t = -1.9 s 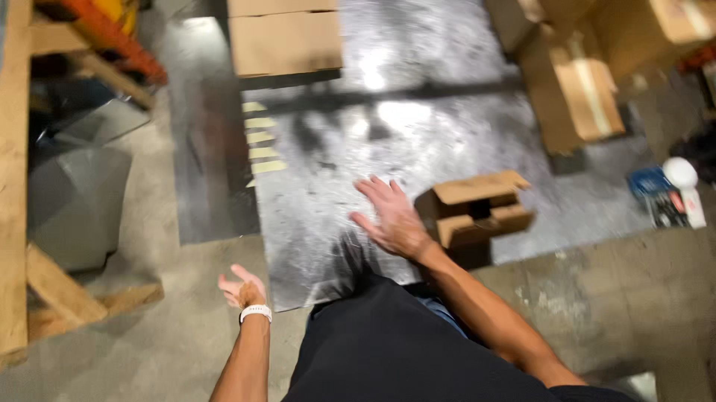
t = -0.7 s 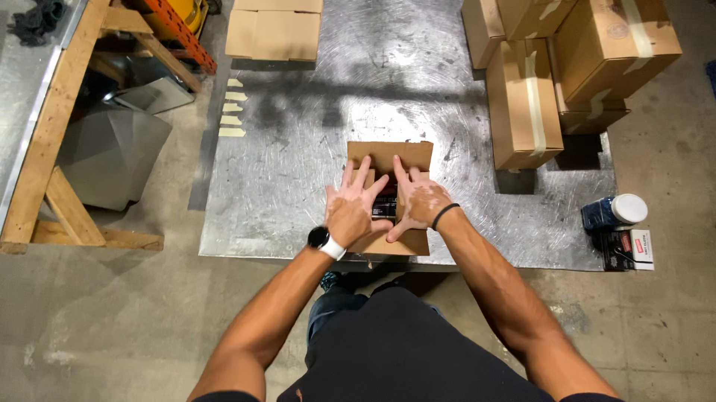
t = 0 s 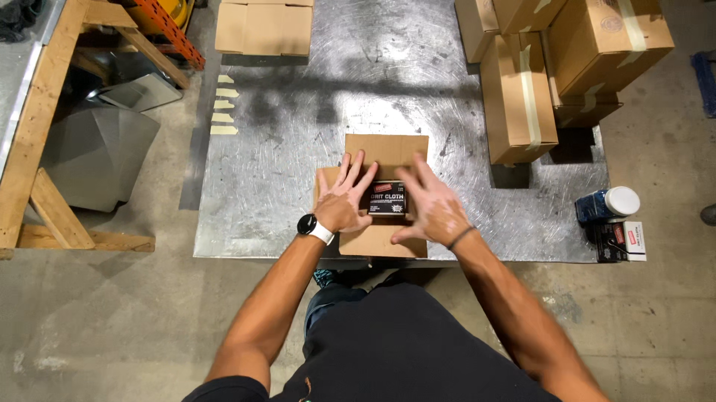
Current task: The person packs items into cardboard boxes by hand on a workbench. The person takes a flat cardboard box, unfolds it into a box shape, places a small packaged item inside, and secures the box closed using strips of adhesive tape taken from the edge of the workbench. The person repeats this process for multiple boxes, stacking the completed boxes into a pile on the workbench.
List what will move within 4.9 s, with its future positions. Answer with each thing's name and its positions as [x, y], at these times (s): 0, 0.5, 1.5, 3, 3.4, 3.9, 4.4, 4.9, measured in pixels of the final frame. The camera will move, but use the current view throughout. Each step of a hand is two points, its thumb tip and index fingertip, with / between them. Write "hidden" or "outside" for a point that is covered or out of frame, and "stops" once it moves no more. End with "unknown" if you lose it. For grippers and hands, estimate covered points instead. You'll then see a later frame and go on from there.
grit cloth pack: [387, 199] [387, 199] [382, 196] [614, 237] [608, 236] [602, 245] stops
left hand: [358, 217]/[374, 164] [380, 244]/[366, 162] [372, 237]/[364, 163] [370, 243]/[359, 160] [372, 242]/[362, 163] [334, 179]/[310, 169] [344, 203]/[333, 182] [439, 196]/[416, 158]
right hand: [390, 248]/[401, 180] [406, 251]/[436, 190] [385, 206]/[406, 193] [578, 245]/[631, 223] [571, 241]/[626, 227] [428, 187]/[436, 186] [420, 234]/[419, 192] [444, 177]/[435, 185]

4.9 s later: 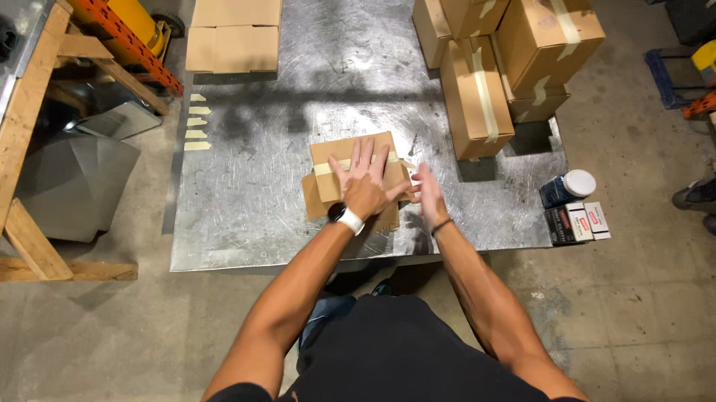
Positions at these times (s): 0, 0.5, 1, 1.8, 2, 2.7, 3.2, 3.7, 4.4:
masking tape strip: [349, 163] [349, 163] [340, 170] [326, 169] [326, 169] [100, 174] [47, 172] outside [164, 159]
left hand: [408, 185]/[384, 151] [402, 189]/[381, 157] [399, 200]/[382, 163] [352, 160]/[349, 150] [328, 153]/[340, 145] [134, 172]/[121, 160] [168, 192]/[155, 167] [115, 196]/[115, 187] [199, 174]/[195, 171]
right hand: [413, 169]/[408, 179] [396, 164]/[396, 166] [391, 182]/[394, 178] [384, 144]/[380, 135] [371, 171]/[369, 167] [356, 176]/[360, 165] [165, 190]/[188, 182] [116, 163]/[118, 163] [199, 167]/[208, 169]

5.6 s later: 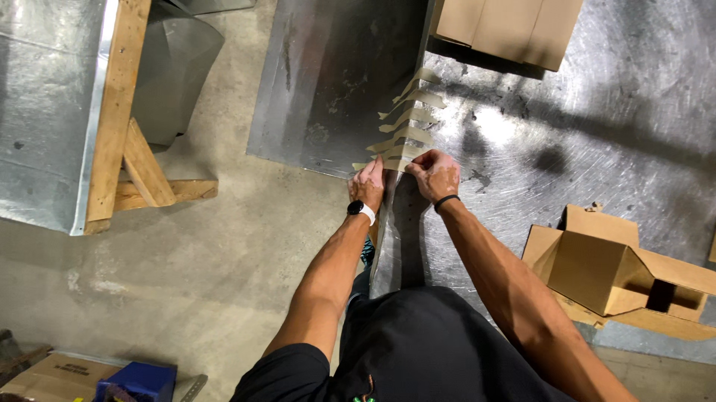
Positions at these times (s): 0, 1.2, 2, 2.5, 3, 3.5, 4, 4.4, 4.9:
small cardboard box: [610, 277] [610, 277] [626, 276] [679, 281] [629, 264] [628, 256] outside outside outside
masking tape strip: [394, 164] [423, 165] stops
left hand: [377, 170]/[381, 154] [607, 264]/[619, 264] [563, 283]/[593, 247] [680, 327]/[638, 274] [651, 358]/[618, 319] [575, 276]/[569, 271] [584, 13]/[553, 22] [510, 30]/[507, 46] [564, 197]/[559, 216]
right hand: [407, 165]/[413, 163] outside [678, 316]/outside outside [622, 275]/[614, 269] [648, 275]/[645, 260] [621, 248]/[589, 239] [617, 272]/[588, 270] outside

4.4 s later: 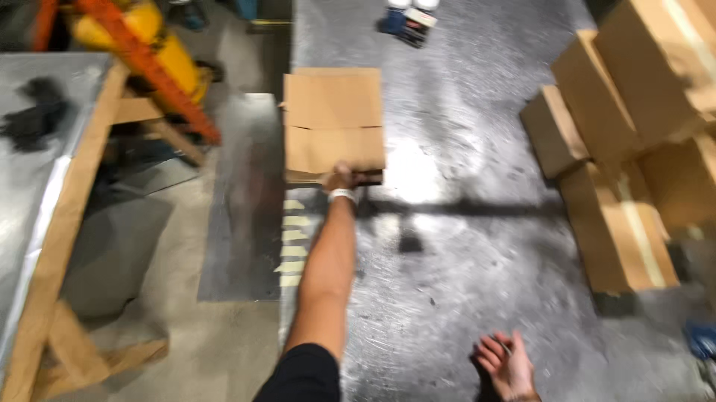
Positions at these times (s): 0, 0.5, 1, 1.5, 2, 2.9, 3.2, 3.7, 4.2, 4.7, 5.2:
long cardboard box: [618, 227] [618, 227] [611, 225] [574, 293] [464, 305] [482, 304] [481, 305] [479, 309] [477, 318] stops
masking tape strip: [639, 231] [639, 231] [639, 231] [639, 231] [639, 231] [491, 286] [511, 295] [612, 306] [672, 345] [607, 351] [414, 343]
left hand: [341, 162]/[349, 171] [425, 273]/[428, 291] [542, 368]/[535, 401] [516, 337]/[484, 324] [418, 308]/[399, 294] [430, 311]/[420, 284] [433, 315]/[423, 286] [464, 315]/[423, 290] [507, 326]/[475, 304] [638, 376]/[642, 381] [412, 364]/[414, 365]
right hand: [515, 330]/[494, 334] [599, 288]/[593, 288] [597, 270]/[645, 244] [603, 347]/[642, 302] [518, 352]/[511, 291] [436, 289]/[437, 288] [467, 292]/[464, 291] outside outside [682, 389]/[676, 390] [433, 343]/[425, 324]

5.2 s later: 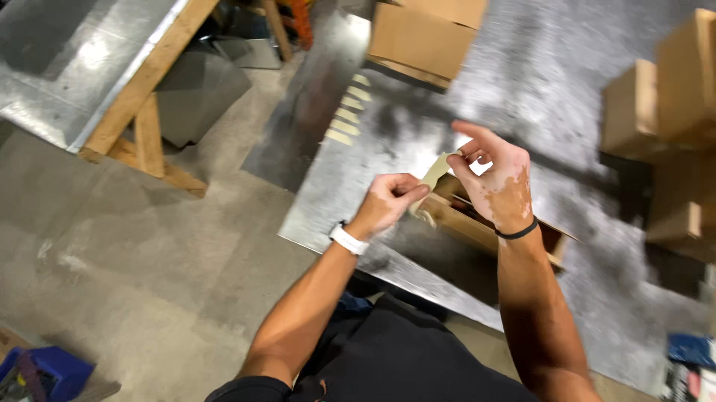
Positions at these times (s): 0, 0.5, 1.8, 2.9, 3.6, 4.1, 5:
masking tape strip: [434, 174] [315, 144] [324, 144] stops
grit cloth pack: [459, 208] [459, 208] [459, 208] [459, 208] [459, 208] [443, 200] [710, 377]
left hand: [426, 186]/[426, 189] [305, 137]/[305, 141] [274, 171]/[270, 169] [440, 218]/[451, 176] [465, 215]/[466, 159] [448, 204]/[458, 157] [440, 221]/[464, 181]
right hand: [454, 158]/[458, 129] [337, 155]/[341, 157] [299, 157]/[322, 140] [499, 255]/[550, 202] [558, 233]/[588, 231] [438, 211]/[454, 201] [683, 368]/outside

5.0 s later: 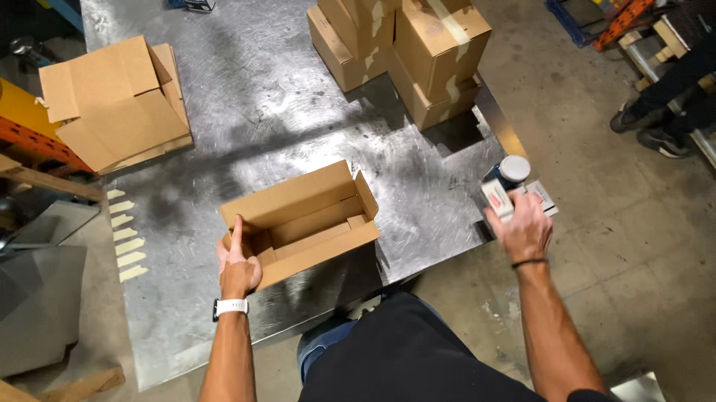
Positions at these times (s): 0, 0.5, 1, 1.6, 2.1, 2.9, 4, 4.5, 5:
long cardboard box: [299, 223] [308, 227] [313, 232] [288, 194] [304, 215] [297, 218] [301, 212] [318, 208] [318, 208]
masking tape strip: hidden hidden hidden hidden [296, 209] [281, 213] [28, 283] [180, 308] [218, 345]
left hand: [250, 259]/[236, 216] [269, 272]/[251, 229] [258, 272]/[240, 232] [181, 265]/[202, 261] [257, 268]/[236, 256] [340, 207]/[304, 176] outside [155, 309]/[140, 327] [146, 330]/[146, 332]
right hand: [482, 208]/[501, 195] [493, 215]/[537, 189] [477, 209]/[528, 175] [372, 194]/[365, 171] [381, 189]/[369, 205] [316, 184]/[324, 181] [312, 220]/[308, 200] [153, 318]/[154, 298] [208, 311]/[219, 302]

